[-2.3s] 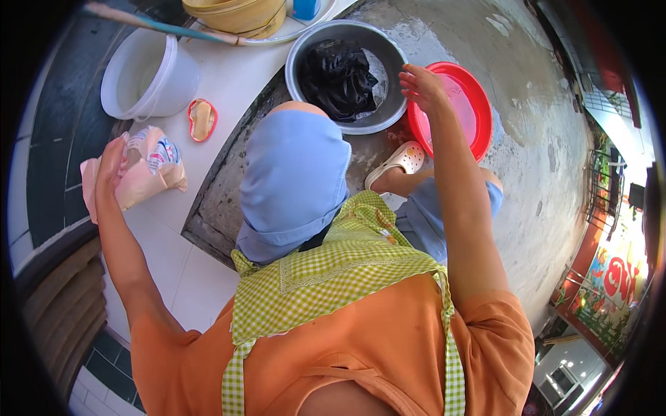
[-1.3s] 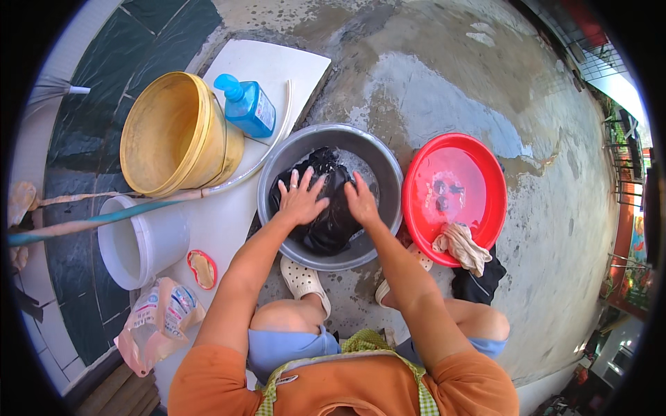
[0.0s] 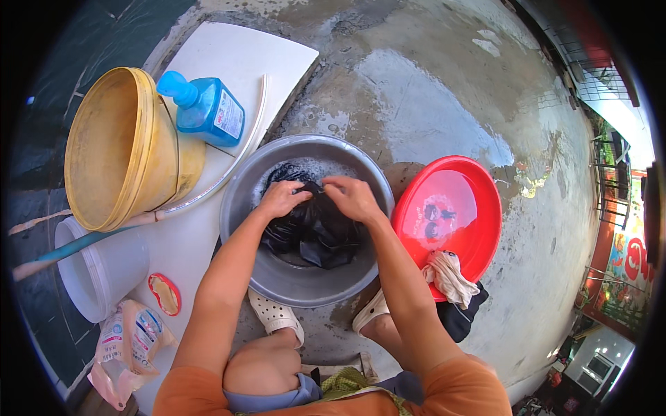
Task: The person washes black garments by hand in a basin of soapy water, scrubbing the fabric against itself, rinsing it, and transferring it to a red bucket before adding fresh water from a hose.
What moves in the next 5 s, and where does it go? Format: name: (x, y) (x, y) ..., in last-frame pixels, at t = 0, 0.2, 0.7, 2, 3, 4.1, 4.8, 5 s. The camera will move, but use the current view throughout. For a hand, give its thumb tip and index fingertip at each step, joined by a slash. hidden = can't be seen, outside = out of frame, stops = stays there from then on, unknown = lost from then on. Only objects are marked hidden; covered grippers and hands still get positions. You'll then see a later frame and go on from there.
wet black garment: (314, 224) (328, 221) (312, 232) (316, 223) (313, 223) (314, 227) (320, 232) (322, 232)
left hand: (311, 197)/(304, 188) (324, 206)/(328, 184) (323, 244)/(326, 216) (316, 190)/(312, 177) (296, 195)/(307, 204) (319, 255)/(317, 242) (315, 245)/(316, 235) (316, 204)/(314, 196)
right hand: (342, 183)/(341, 185) (479, 219)/(470, 217) (321, 223)/(327, 202) (327, 179)/(331, 172) (287, 242)/(289, 221) (323, 253)/(327, 235) (319, 250)/(324, 243) (320, 196)/(326, 200)

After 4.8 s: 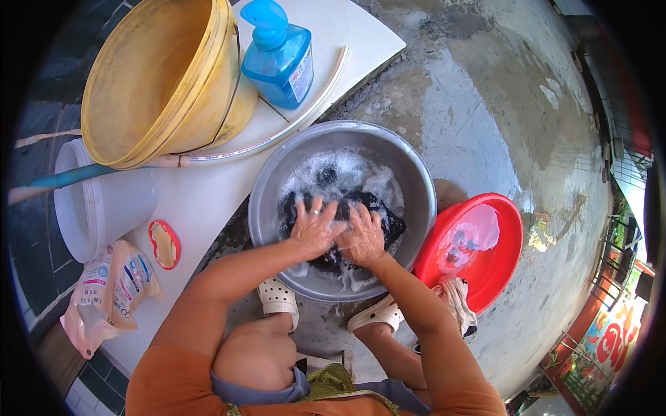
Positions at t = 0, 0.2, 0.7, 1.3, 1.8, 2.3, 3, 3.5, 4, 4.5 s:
wet black garment: (341, 220) (343, 221) (337, 219) (343, 219) (341, 211) (337, 209) (358, 212) (353, 218) (349, 229) (343, 222)
left hand: (336, 234)/(340, 224) (350, 193)/(348, 184) (338, 226)/(341, 199) (337, 243)/(347, 206) (336, 244)/(331, 211) (346, 171)/(332, 154) (327, 217)/(322, 201) (346, 205)/(359, 182) (353, 238)/(353, 217) (356, 169)/(350, 161)
right hand: (338, 240)/(346, 234) (354, 185)/(357, 191) (334, 225)/(343, 195) (338, 240)/(348, 215) (350, 244)/(358, 206) (362, 160)/(364, 168) (400, 200)/(414, 178) (350, 203)/(365, 189) (366, 236)/(377, 215) (365, 173)/(375, 174)

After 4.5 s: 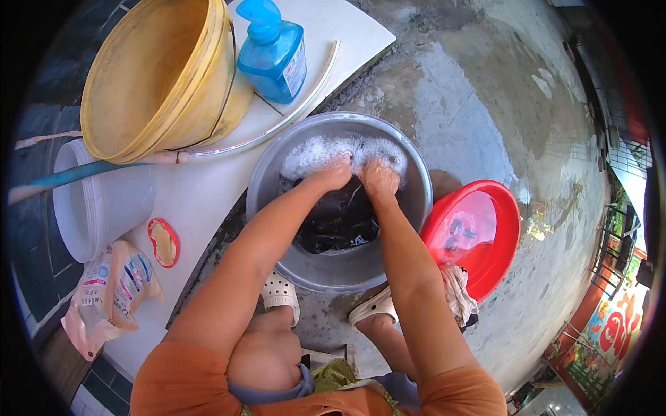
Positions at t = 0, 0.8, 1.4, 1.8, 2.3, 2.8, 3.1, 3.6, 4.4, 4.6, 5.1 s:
wet black garment: (338, 216) (340, 208) (339, 223) (337, 230) (332, 215) (336, 214) (336, 215) (340, 222) (338, 204) (346, 218) (342, 216)
left hand: (349, 163)/(343, 155) (339, 175)/(334, 160) (332, 181)/(323, 157) (309, 232)/(308, 219) (325, 166)/(312, 151) (312, 235)/(323, 197) (329, 184)/(327, 154) (294, 221)/(302, 194) (331, 177)/(321, 159) (306, 222)/(299, 212) (326, 224)/(351, 182)
right hand: (358, 167)/(368, 167) (367, 167)/(370, 173) (362, 176)/(374, 168) (367, 215)/(363, 189) (359, 163)/(363, 168) (331, 233)/(334, 202) (342, 178)/(357, 169) (373, 249)/(371, 229) (390, 172)/(389, 157) (395, 207)/(389, 208) (341, 232)/(347, 188)

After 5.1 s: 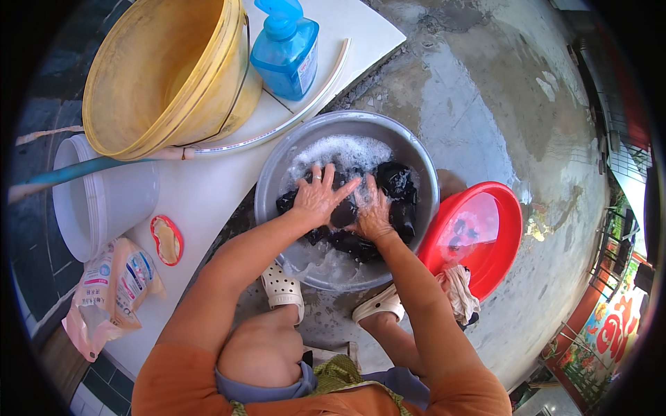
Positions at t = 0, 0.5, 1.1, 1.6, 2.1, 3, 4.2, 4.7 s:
wet black garment: (349, 213) (357, 187) (346, 207) (338, 217) (341, 227) (330, 219) stops
left hand: (332, 221)/(359, 179) (343, 179)/(317, 141) (305, 192)/(307, 164) (348, 245)/(343, 228) (336, 195)/(344, 198) (337, 181)/(345, 188) (336, 214)/(334, 208) (332, 227)/(331, 216)
right hand: (347, 229)/(354, 185) (374, 163)/(375, 151) (319, 251)/(328, 217) (371, 169)/(366, 162) (359, 181)/(361, 177) (353, 162)/(360, 165) (344, 214)/(352, 196) (345, 233)/(352, 218)

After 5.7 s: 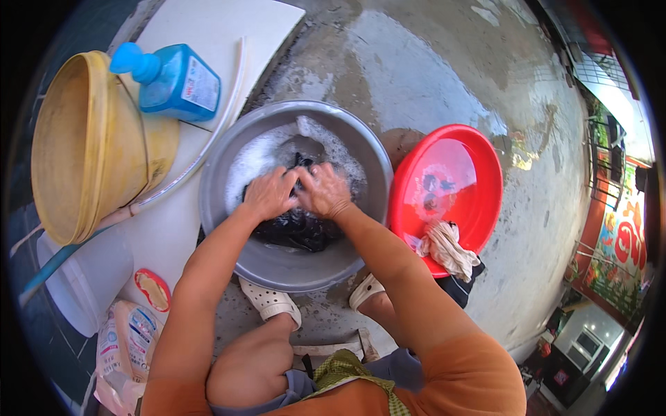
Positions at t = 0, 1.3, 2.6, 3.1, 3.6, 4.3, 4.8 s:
wet black garment: (297, 211) (290, 396) hidden (269, 279) (310, 301) (368, 359) (392, 381)
left hand: (291, 202)/(292, 175) outside (339, 358)/(307, 278) (260, 234)/(266, 205) (234, 230)/(274, 203) (260, 343)/(326, 341) outside/(279, 381)
right hand: (302, 193)/(300, 174) (307, 301)/(293, 228) unknown

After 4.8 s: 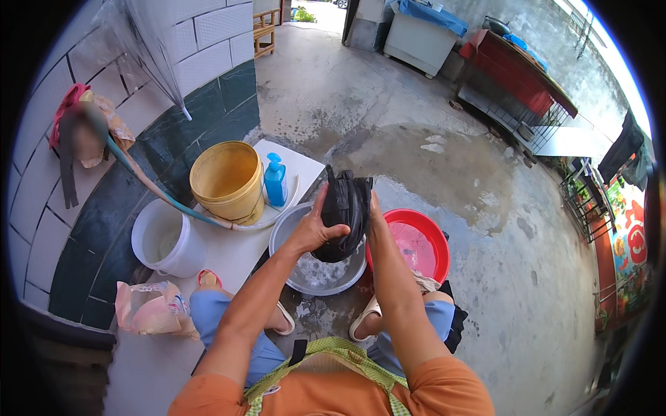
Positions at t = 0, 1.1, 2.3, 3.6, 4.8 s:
wet black garment: (343, 215) (333, 223) (437, 227) (436, 259) (436, 259)
black garment with white drawstring: (454, 320) (454, 320) (454, 320) (465, 319) (312, 244)
left hand: (346, 228)/(320, 181) (310, 203)/(342, 205) (298, 231)/(298, 237) (310, 235)/(308, 240) outside
right hand: (353, 185)/(345, 186) (359, 186)/(355, 183) (455, 216)/(459, 218) (477, 337)/(476, 334) (359, 247)/(359, 240)

